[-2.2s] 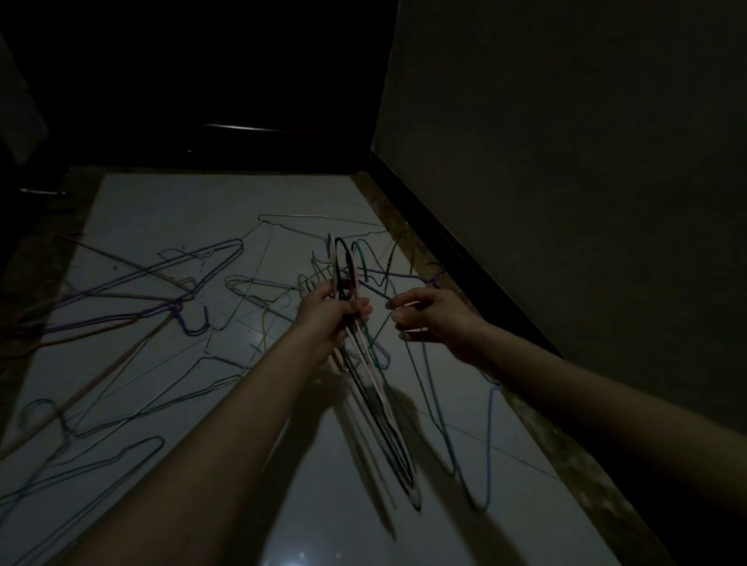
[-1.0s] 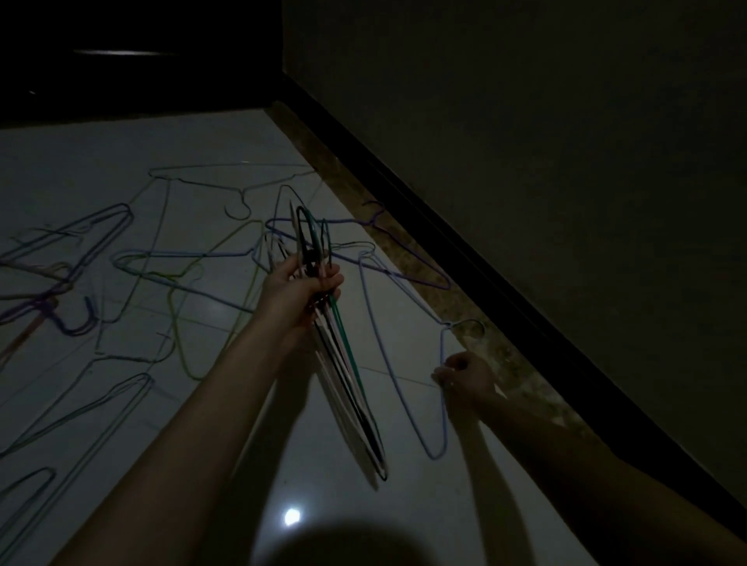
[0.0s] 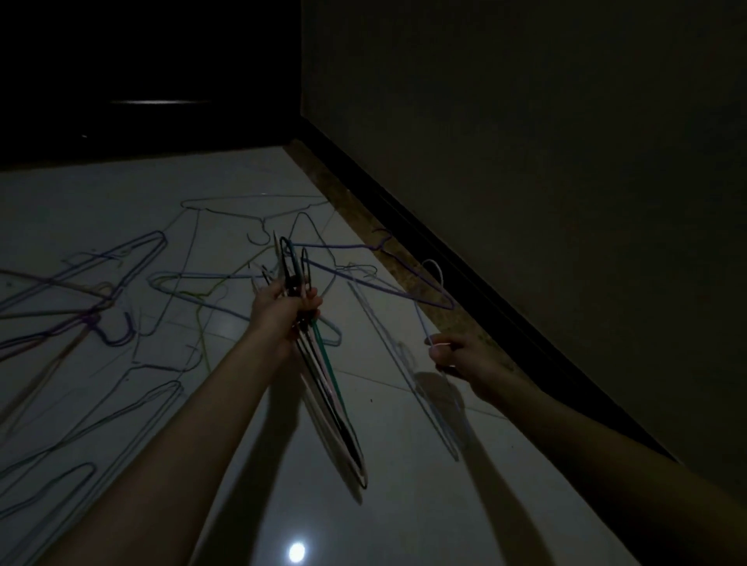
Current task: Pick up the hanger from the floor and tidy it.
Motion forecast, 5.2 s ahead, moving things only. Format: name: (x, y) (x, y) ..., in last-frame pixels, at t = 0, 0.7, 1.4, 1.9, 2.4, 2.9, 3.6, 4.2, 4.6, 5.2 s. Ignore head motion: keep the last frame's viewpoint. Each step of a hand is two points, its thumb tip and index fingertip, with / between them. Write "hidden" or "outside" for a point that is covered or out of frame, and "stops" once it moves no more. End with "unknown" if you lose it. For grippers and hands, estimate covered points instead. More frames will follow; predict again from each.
bunch of assorted hangers: (313, 356) (287, 331) (250, 327) (235, 335) (228, 340) (203, 335) (183, 327) (205, 333) (222, 335) (209, 351)
light blue hanger: (406, 344) (303, 347) (262, 346) (244, 338) (239, 346) hidden hidden hidden hidden hidden
thin dark wire hanger: (315, 263) (315, 263) (315, 263) (305, 273) (300, 276) (273, 287) (243, 324) hidden hidden hidden
left hand: (316, 305)/(313, 282) (281, 304)/(276, 275) (246, 283)/(235, 268) (230, 293)/(216, 274) (216, 289)/(205, 274) (185, 287)/(173, 267) (162, 283)/(126, 271) (189, 295)/(178, 279) (202, 298)/(194, 287) (194, 302)/(183, 287)
right hand: (433, 352)/(427, 346) (303, 333)/(304, 321) (301, 330)/(302, 326) (292, 332)/(294, 324) (324, 316)/(314, 306) (315, 322)/(295, 310) (300, 346)/(275, 341) (319, 321)/(317, 315) (316, 323)/(322, 314) (315, 306)/(308, 310)

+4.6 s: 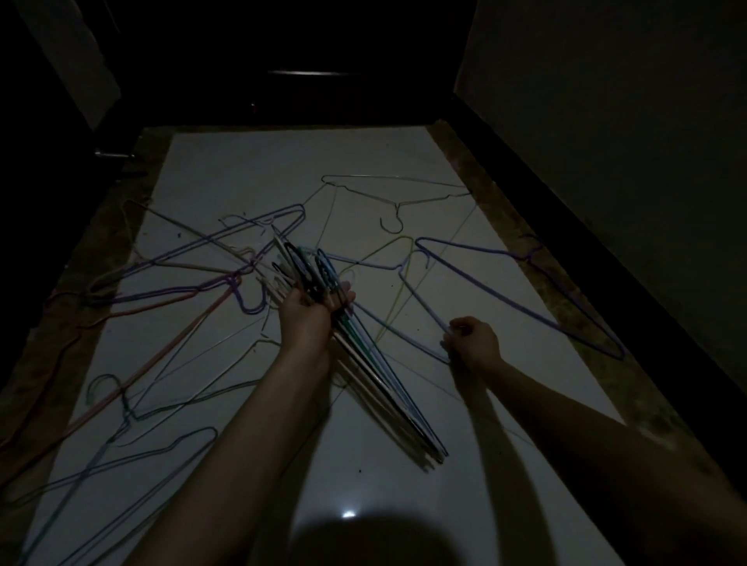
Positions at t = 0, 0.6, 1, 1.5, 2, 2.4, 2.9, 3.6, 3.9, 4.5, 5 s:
bunch of assorted hangers: (354, 338) (339, 356) (335, 336) (314, 348) (305, 349) (309, 329) (312, 330) (341, 318) (356, 324) (366, 334) (267, 353)
light blue hanger: (388, 298) (392, 310) (426, 311) (400, 405) (367, 449) (367, 421) (368, 302) (368, 378) (410, 383) (406, 371) hidden
left hand: (341, 294)/(335, 279) (334, 297)/(327, 279) (319, 277)/(310, 255) (298, 287)/(288, 254) (284, 293)/(274, 263) (291, 260)/(282, 240) (296, 267)/(290, 239) (318, 270)/(306, 242) (345, 262)/(328, 237) (357, 281)/(346, 255) (263, 286)/(255, 264)
right hand: (445, 340)/(452, 329) (451, 321)/(441, 324) (499, 318)/(486, 324) (484, 364)/(475, 374) (458, 374)/(454, 381) (486, 354)/(470, 359) (471, 318)/(455, 315) (411, 343)/(399, 345) (417, 360)/(404, 359) (428, 362)/(417, 363) (337, 372)/(334, 367)

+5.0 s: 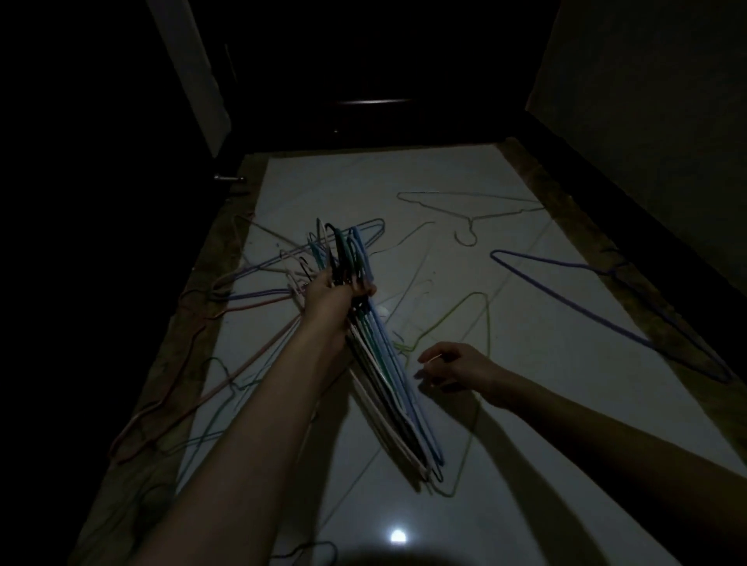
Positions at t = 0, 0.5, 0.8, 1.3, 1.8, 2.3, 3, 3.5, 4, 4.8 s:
bunch of assorted hangers: (371, 344) (326, 360) (324, 364) (349, 354) (378, 355) (364, 365) (380, 361) (364, 348) (353, 359) (268, 378)
lime green hanger: (453, 385) (439, 380) (453, 376) (529, 358) (561, 373) (527, 361) (484, 333) (376, 322) (348, 339) (263, 369)
left hand: (371, 286)/(363, 268) (333, 296)/(327, 281) (330, 300)/(321, 282) (359, 292)/(355, 279) (385, 290)/(383, 272) (373, 303)/(368, 283) (387, 289)/(382, 269) (365, 276)/(363, 256) (349, 296)/(347, 275) (279, 304)/(277, 286)
right hand: (425, 368)/(421, 364) (396, 361)/(409, 344) (415, 358)/(420, 348) (485, 335)/(484, 327) (502, 371)/(496, 365) (485, 381)/(473, 374) (464, 303)/(456, 292) (376, 275)/(370, 264) (351, 300)/(342, 285) (353, 372)/(348, 354)

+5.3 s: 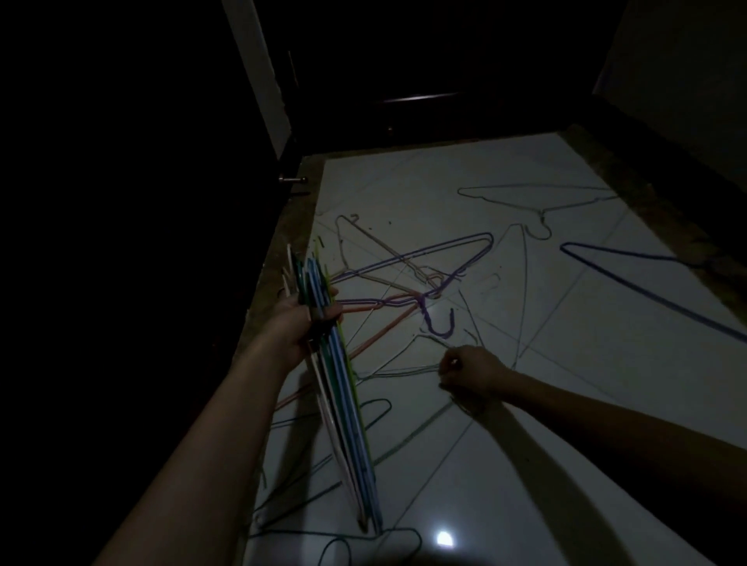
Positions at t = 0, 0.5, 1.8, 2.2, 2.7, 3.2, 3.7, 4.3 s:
bunch of assorted hangers: (331, 373) (342, 377) (341, 375) (357, 358) (384, 348) (407, 313) (423, 314) (412, 301)
dark green wire hanger: (379, 414) (402, 420) (420, 384) (448, 331) (499, 277) (432, 294) (450, 305) hidden
left hand: (342, 309)/(339, 297) (352, 312)/(349, 297) (349, 306)/(341, 303) (353, 280)/(346, 265) (376, 277)/(368, 262) (383, 261)/(370, 249) (406, 261)/(385, 251) (406, 257)/(375, 243)
right hand: (437, 380)/(441, 369) (441, 390)/(441, 371) (467, 349)/(465, 350) (500, 300)/(494, 305) (540, 266)/(533, 265) (458, 278)/(456, 278) (459, 288)/(456, 285) (429, 318)/(431, 270)

